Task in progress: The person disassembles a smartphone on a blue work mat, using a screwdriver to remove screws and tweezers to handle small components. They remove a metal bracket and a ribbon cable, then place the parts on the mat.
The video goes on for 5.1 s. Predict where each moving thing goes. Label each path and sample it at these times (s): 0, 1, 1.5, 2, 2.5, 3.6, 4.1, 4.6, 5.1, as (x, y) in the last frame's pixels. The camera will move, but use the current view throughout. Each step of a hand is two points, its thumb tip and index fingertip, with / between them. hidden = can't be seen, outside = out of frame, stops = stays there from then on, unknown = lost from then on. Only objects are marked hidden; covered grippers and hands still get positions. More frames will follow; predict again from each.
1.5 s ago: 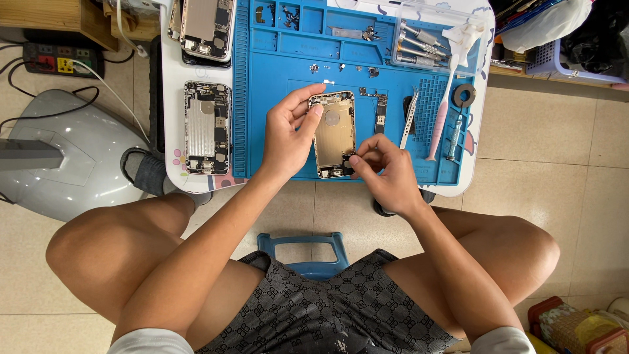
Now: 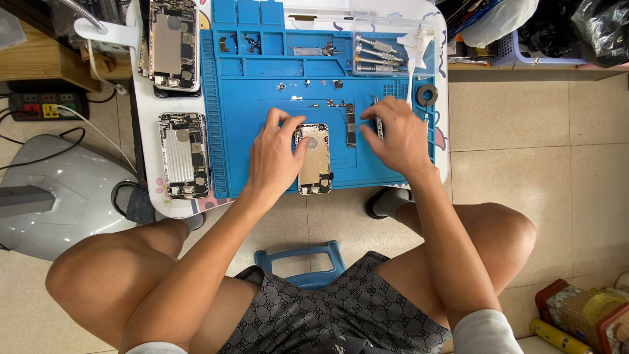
phone logic board: (350, 122) (353, 126) (363, 143) (352, 153) (325, 131) (317, 120) stops
curved metal tweezers: (378, 122) (378, 122) (378, 122) (378, 122) (377, 113) (359, 132) (365, 131) (362, 131) (360, 133)
left hand: (305, 139)/(303, 121) (316, 142)/(312, 124) (318, 141)/(322, 128) (349, 153)/(355, 168) (326, 135)/(339, 124) (323, 131)/(334, 118) stops
right hand: (365, 127)/(364, 118) (354, 137)/(348, 109) (358, 139)/(354, 142) (356, 143)/(353, 146) (377, 117)/(383, 112) (353, 133)/(354, 123) (358, 132)/(358, 123) (355, 130)/(354, 123) (354, 130)/(353, 124)

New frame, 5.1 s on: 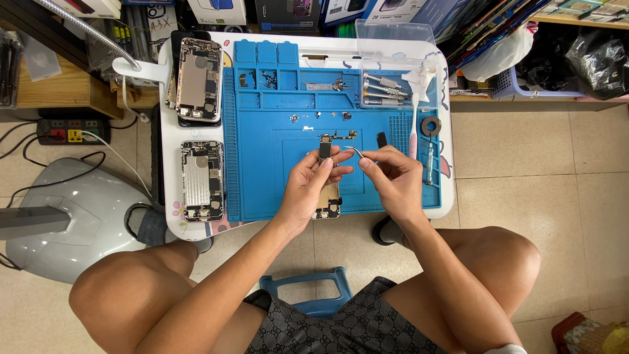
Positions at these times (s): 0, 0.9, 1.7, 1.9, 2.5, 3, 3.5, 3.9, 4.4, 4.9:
phone logic board: (325, 149) (332, 152) (332, 158) (329, 158) (309, 160) (327, 148) (313, 136) (349, 138) (341, 135) (292, 131)
curved metal tweezers: (368, 161) (365, 164) (363, 166) (361, 166) (397, 175) (513, 205) (520, 205) (489, 175) (424, 144) (462, 111)
left hand: (330, 161)/(340, 148) (334, 162)/(344, 152) (338, 161)/(347, 159) (337, 162)/(345, 164) (314, 162)/(324, 169) (335, 149)/(341, 165) (318, 144)/(326, 160) (355, 141)/(359, 156) (346, 136)/(354, 154) (299, 131)/(309, 149)
right hand: (362, 159)/(361, 153) (361, 161)/(358, 154) (358, 161)/(357, 158) (359, 162)/(356, 159) (394, 178)/(389, 169) (526, 202)/(502, 196) (547, 198)/(500, 203) (489, 173)/(474, 172) (437, 143)/(410, 146) (476, 108)/(443, 120)

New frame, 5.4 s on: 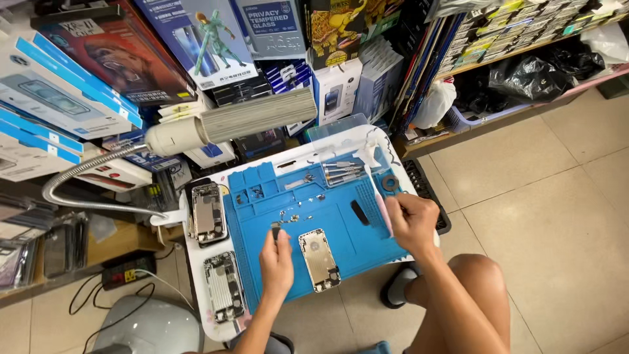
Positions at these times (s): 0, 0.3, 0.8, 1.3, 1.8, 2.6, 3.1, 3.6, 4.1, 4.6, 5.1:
phone logic board: (276, 233) (276, 231) (314, 226) (305, 225) (299, 222) stops
curved metal tweezers: (393, 200) (389, 190) (348, 229) (328, 227) (317, 219) stops
left hand: (282, 233)/(291, 238) (282, 236)/(292, 246) (314, 228)/(321, 220) (307, 225)/(316, 230) (300, 223)/(309, 226) stops
right hand: (392, 195)/(405, 220) (384, 191)/(381, 204) (350, 218)/(335, 215) (329, 223)/(314, 221) (315, 218)/(307, 228) (313, 219)/(307, 215) (312, 219)/(308, 216) (313, 220)/(311, 217) stops

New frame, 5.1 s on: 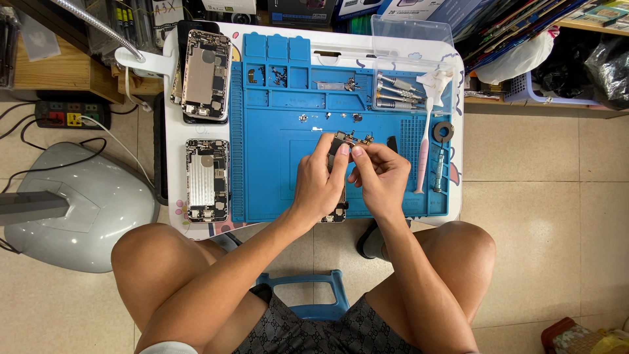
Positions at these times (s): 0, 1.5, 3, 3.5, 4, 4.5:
left hand: (343, 149)/(348, 152) (336, 148)/(338, 166) stops

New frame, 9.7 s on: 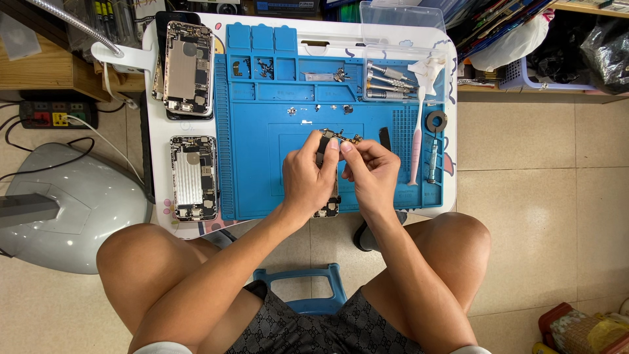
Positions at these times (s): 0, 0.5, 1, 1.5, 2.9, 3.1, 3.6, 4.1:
phone logic board: (325, 144) (326, 144) (329, 147) (331, 148) (336, 155) (334, 149) stops
left hand: (333, 142)/(331, 162) (333, 143)/(332, 162) (335, 146)/(335, 164) (336, 145)/(334, 163) (344, 157)/(339, 169) (339, 153)/(338, 166) stops
right hand: (344, 144)/(341, 149) (344, 144)/(341, 150) (345, 147)/(343, 158) stops

